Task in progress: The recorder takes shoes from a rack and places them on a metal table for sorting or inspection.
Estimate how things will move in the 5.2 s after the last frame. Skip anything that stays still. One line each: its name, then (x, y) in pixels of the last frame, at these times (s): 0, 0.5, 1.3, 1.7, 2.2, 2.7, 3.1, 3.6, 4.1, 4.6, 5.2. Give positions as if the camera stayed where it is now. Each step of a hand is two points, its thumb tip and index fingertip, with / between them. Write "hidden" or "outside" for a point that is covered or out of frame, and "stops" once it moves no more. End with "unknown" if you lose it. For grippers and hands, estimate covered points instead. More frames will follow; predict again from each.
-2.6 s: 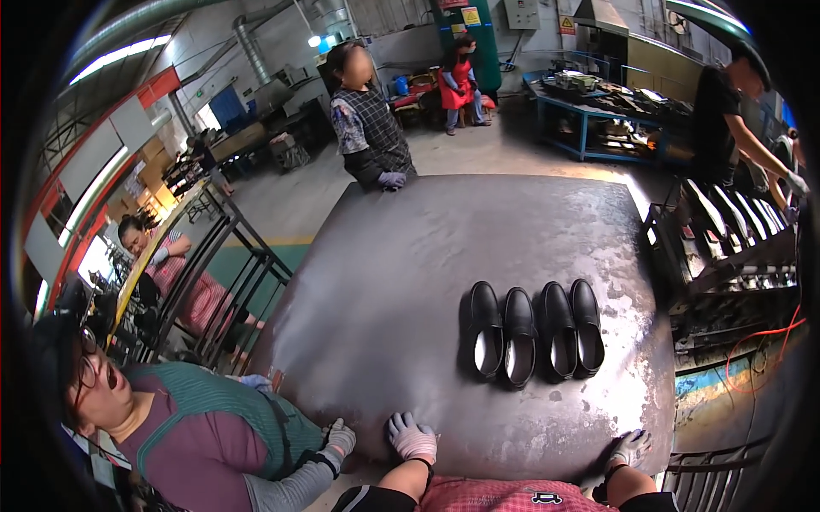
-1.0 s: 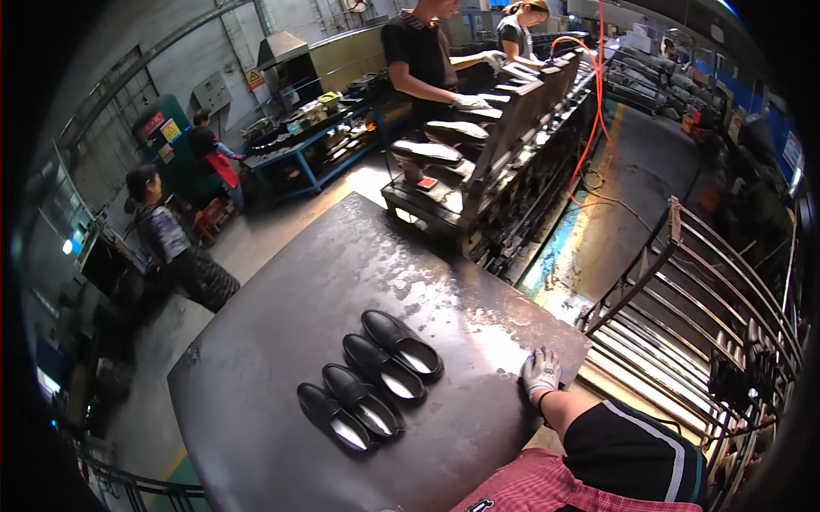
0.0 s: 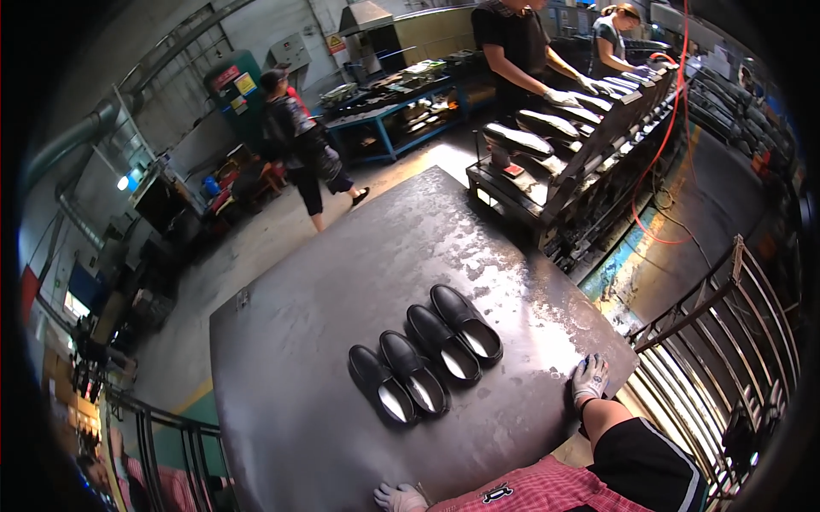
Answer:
left hand: (399, 485)/(381, 484) (409, 479)/(403, 483) (425, 491)/(410, 483) stops

